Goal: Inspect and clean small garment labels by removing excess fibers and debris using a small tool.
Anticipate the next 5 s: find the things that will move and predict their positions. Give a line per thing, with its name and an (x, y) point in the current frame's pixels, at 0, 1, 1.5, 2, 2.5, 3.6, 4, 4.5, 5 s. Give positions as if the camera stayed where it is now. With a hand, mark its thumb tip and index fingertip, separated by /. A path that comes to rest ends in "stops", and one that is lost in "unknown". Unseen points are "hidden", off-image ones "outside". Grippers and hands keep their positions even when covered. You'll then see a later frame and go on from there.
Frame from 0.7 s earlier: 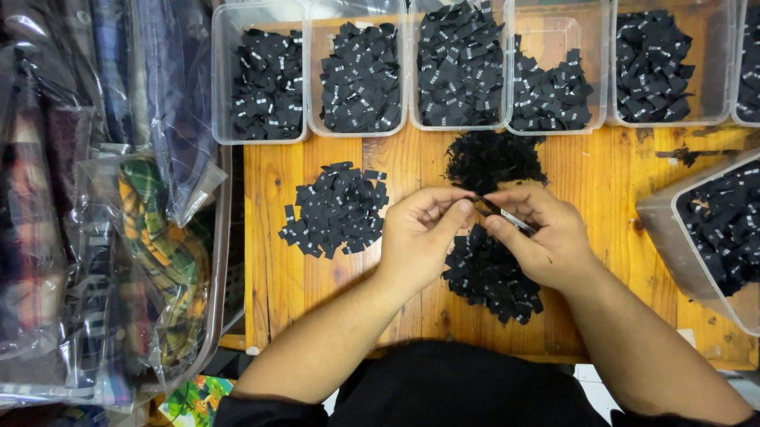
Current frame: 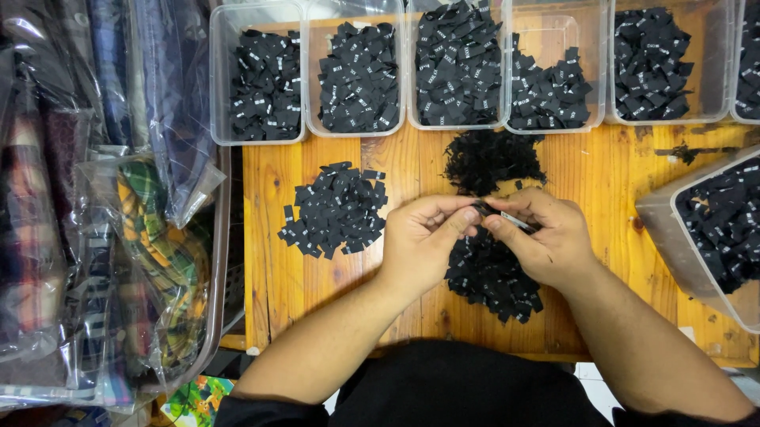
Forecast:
small metal thread snips: (507, 216) (511, 217) (507, 202) (505, 213) (506, 215) (525, 190) (525, 190) (525, 188) (552, 189)
small black garment label: (481, 208) (483, 208) (488, 200) (476, 202) (477, 205) (461, 192) (361, 165) hidden hidden
left hand: (473, 210)/(476, 197) (476, 210)/(478, 199) (474, 207)/(477, 195) (464, 205)/(469, 199) (470, 206)/(471, 200) (456, 203)/(461, 184) (351, 170)/(356, 169) (333, 182)/(353, 162) (473, 230)/(501, 216)
right hand: (489, 214)/(490, 202) (491, 214)/(490, 204) (507, 204)/(500, 196) (491, 212)/(491, 201) (486, 213)/(484, 202) (512, 187)/(524, 166) (514, 187)/(530, 147) (514, 184)/(532, 140) (528, 192)/(541, 147)

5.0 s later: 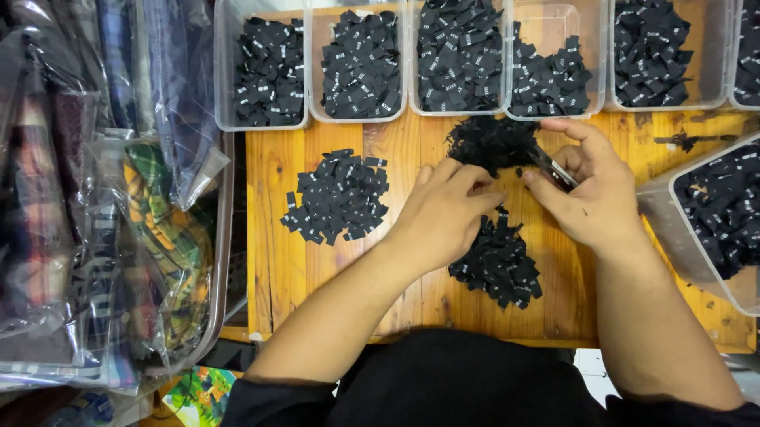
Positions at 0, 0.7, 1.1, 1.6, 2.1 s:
small metal thread snips: (553, 168) (543, 177) (545, 171) (544, 180) (531, 191)
small black garment label: hidden (504, 186) (508, 194) (504, 196) (485, 187)
left hand: (475, 212)/(502, 198) (492, 191)/(500, 186) (508, 210)/(508, 211) (504, 203)/(503, 192) (483, 195)/(483, 185)
right hand: (530, 172)/(543, 127) (518, 188)/(522, 133) (516, 191)/(523, 134) (509, 203)/(526, 135) (503, 201)/(509, 158)

